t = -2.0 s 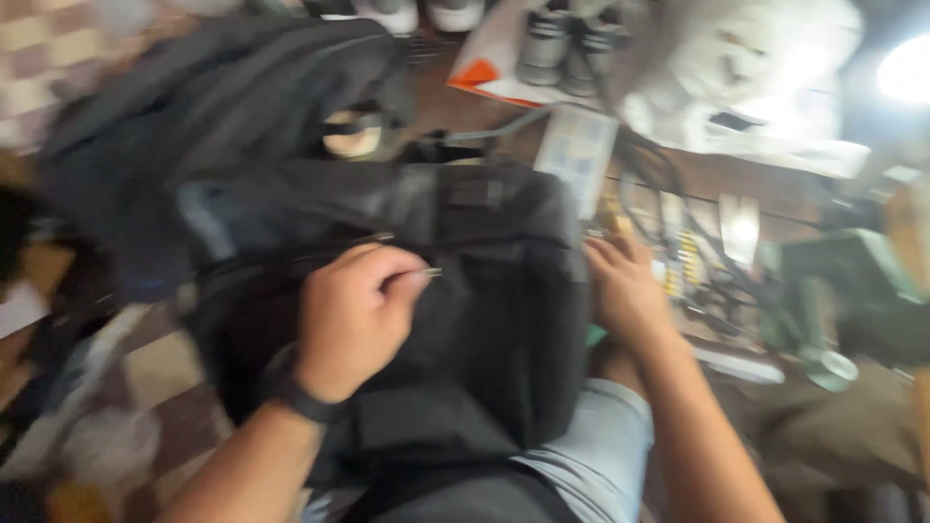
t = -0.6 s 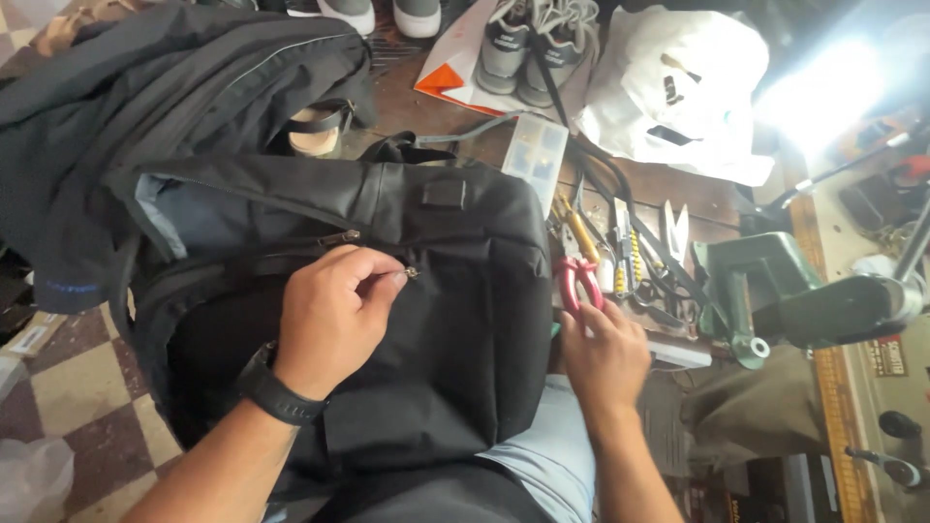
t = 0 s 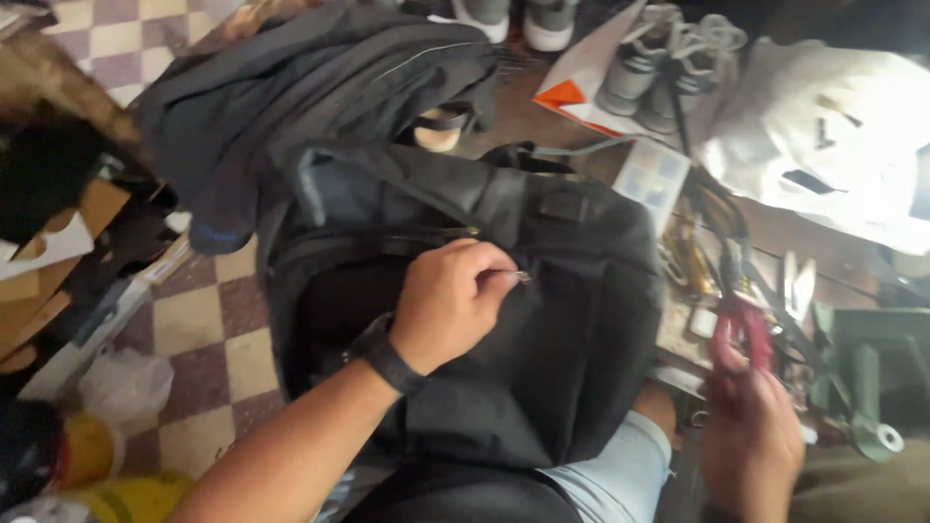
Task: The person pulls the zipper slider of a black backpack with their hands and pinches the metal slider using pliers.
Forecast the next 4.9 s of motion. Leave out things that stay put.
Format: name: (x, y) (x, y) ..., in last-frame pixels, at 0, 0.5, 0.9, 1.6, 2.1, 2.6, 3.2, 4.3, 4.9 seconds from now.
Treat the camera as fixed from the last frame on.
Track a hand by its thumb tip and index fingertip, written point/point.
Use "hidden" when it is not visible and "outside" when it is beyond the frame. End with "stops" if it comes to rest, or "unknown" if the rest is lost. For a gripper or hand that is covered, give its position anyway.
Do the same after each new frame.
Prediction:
red-handled pliers: (738, 320) (573, 364) (551, 337) stops
right hand: (717, 370)/(719, 340) (586, 429)/(586, 380) (562, 391)/(581, 364) (565, 401)/(578, 383) (571, 400)/(579, 389) (577, 406)/(579, 390) (574, 407)/(580, 394) (560, 413)/(542, 381) (558, 408)/(555, 390)

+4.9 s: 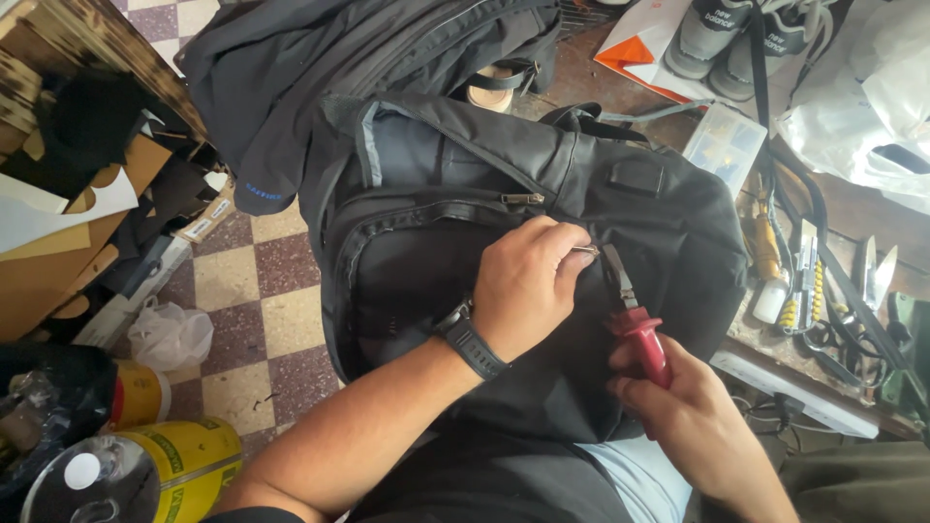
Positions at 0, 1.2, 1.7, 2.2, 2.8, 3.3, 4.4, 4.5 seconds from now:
red-handled pliers: (634, 323) (651, 351) (762, 319) (730, 312) stops
left hand: (581, 251)/(584, 249) (581, 254)/(589, 248) (568, 247)/(587, 253) (581, 235)/(589, 246) (571, 248)/(589, 229) (578, 233)/(588, 236) (540, 259)/(543, 223) (558, 249)/(569, 206)
right hand: (618, 389)/(614, 371) (640, 423)/(616, 376) (730, 367)/(732, 352) (813, 299)/(787, 301) (621, 260)/(623, 250) (609, 264)/(614, 261) (618, 256)/(608, 260) (619, 257)/(609, 260)

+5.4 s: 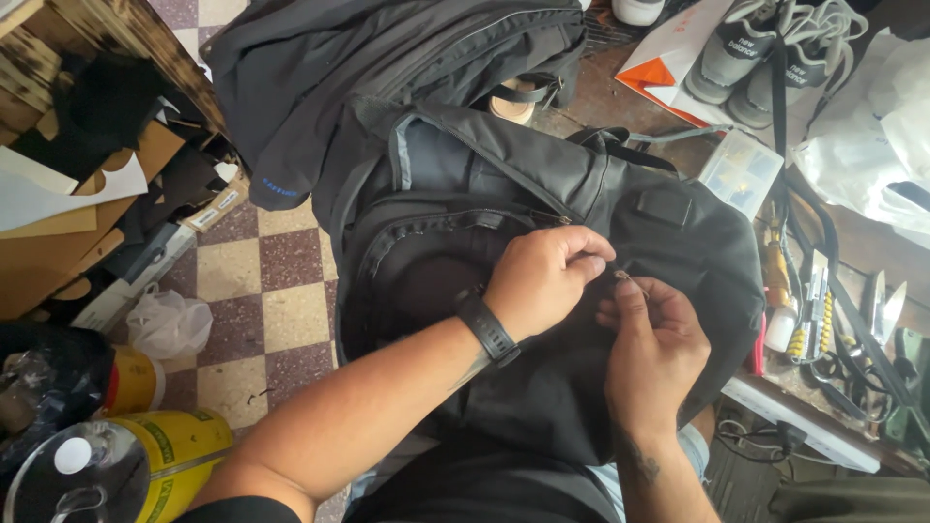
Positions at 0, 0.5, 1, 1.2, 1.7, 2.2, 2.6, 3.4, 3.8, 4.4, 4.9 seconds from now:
left hand: (596, 261)/(610, 257) (603, 265)/(611, 256) (596, 265)/(609, 261) (594, 264)/(609, 264) (608, 256)/(609, 248) (609, 258)/(608, 252) (603, 261)/(606, 247) (611, 266)/(615, 254) (609, 289)/(620, 266) (603, 272)/(618, 266) (599, 271)/(617, 277)

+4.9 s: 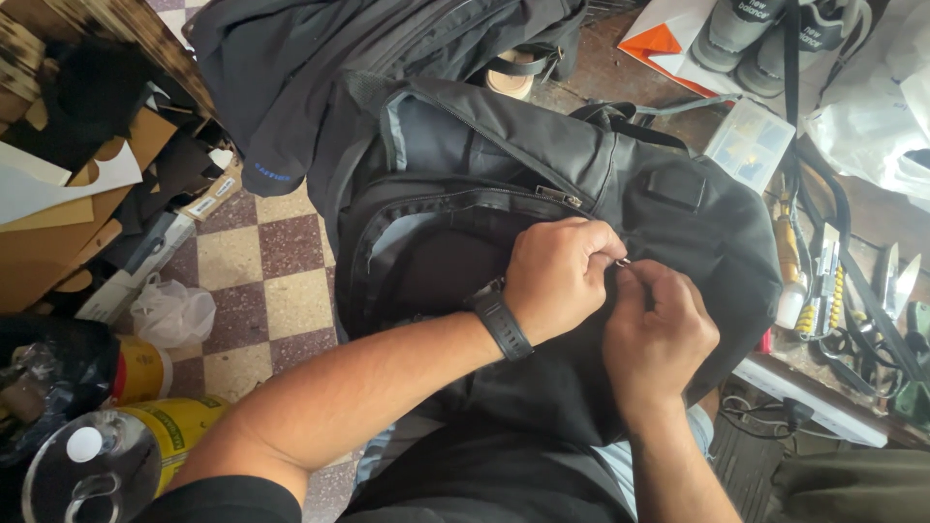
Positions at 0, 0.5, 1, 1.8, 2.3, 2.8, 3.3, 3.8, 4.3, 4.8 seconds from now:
black backpack: (555, 267) (557, 268) (554, 266) (555, 267) (557, 267) (558, 267) (556, 267) (539, 258) (543, 268) (559, 264)
left hand: (602, 250)/(621, 255) (600, 253)/(620, 259) (602, 256)/(625, 241) (588, 267)/(603, 229) (602, 257)/(612, 250) (609, 256)/(615, 254) (611, 248)/(623, 244) (597, 248)/(616, 248) (594, 264)/(630, 229) (606, 248)/(623, 258)
right hand: (630, 271)/(633, 269) (627, 273)/(633, 273) (632, 271)/(643, 267) (638, 265)/(644, 262) (642, 263)/(648, 262) (643, 262)/(648, 261) (636, 262)/(644, 260) (628, 267)/(630, 264) (625, 280)/(637, 276) (656, 297)/(650, 274)

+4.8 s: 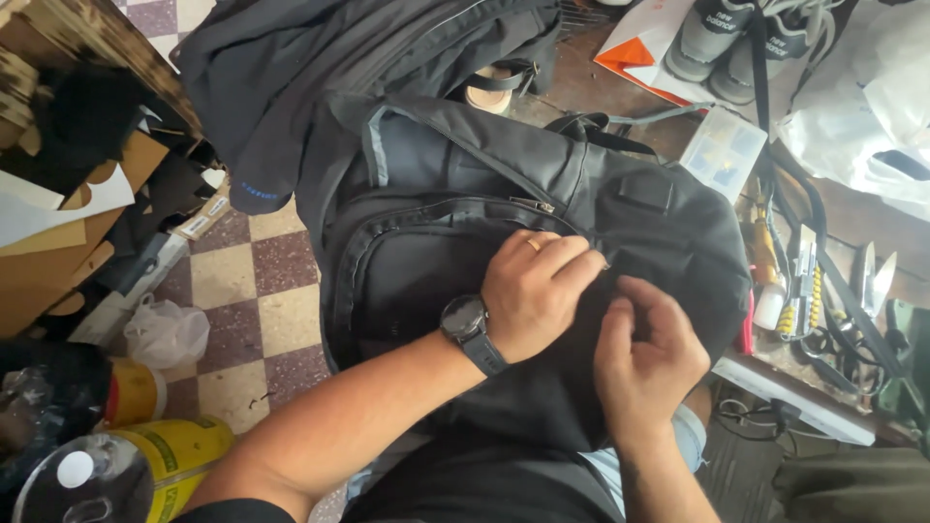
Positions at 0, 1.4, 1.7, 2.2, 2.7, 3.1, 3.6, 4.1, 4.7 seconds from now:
left hand: (579, 256)/(596, 265) (588, 245)/(587, 247) (593, 248)/(586, 249) (589, 240)/(578, 245) (589, 256)/(585, 262) (598, 254)/(585, 254) (599, 263)/(587, 267) (586, 253)/(570, 247) (584, 274)/(584, 260)
right hand: (632, 302)/(625, 280) (609, 269)/(615, 247) (611, 264)/(609, 253) (611, 262)/(606, 253) (597, 275)/(613, 254) (601, 264)/(611, 252) (491, 357)/(465, 256) (553, 379)/(571, 341) (590, 279)/(615, 248)

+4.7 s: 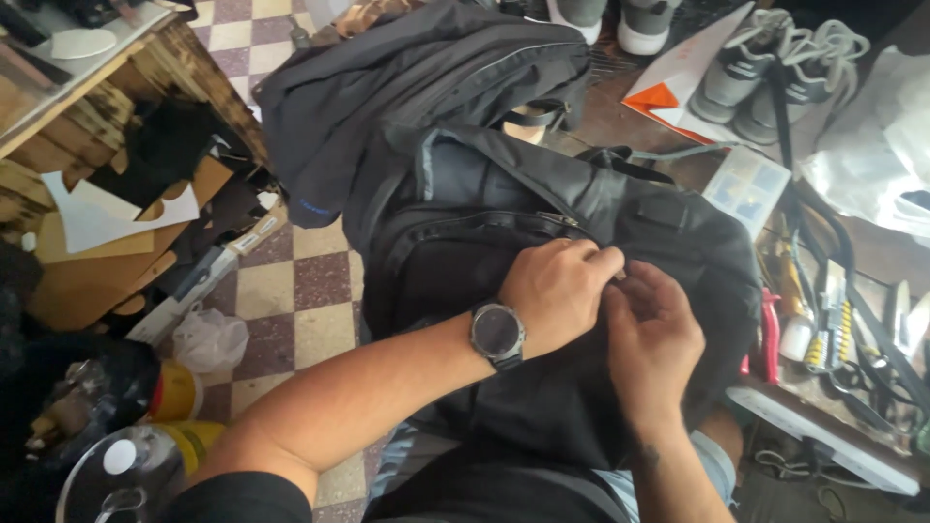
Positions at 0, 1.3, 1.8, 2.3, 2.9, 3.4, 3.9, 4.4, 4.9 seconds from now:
left hand: (607, 286)/(607, 273) (604, 261)/(600, 266) (605, 259)/(600, 264) (604, 267)/(600, 271) (606, 264)/(604, 271) (609, 260)/(604, 265) (568, 255)/(569, 241) (576, 257)/(579, 257) (578, 279)/(589, 246)
right hand: (613, 291)/(637, 263) (621, 280)/(622, 284) (619, 279)/(622, 276) (617, 282)/(622, 280) (628, 280)/(632, 263) (632, 281)/(632, 274) (625, 271)/(631, 264) (634, 285)/(640, 276) (632, 284)/(638, 279)

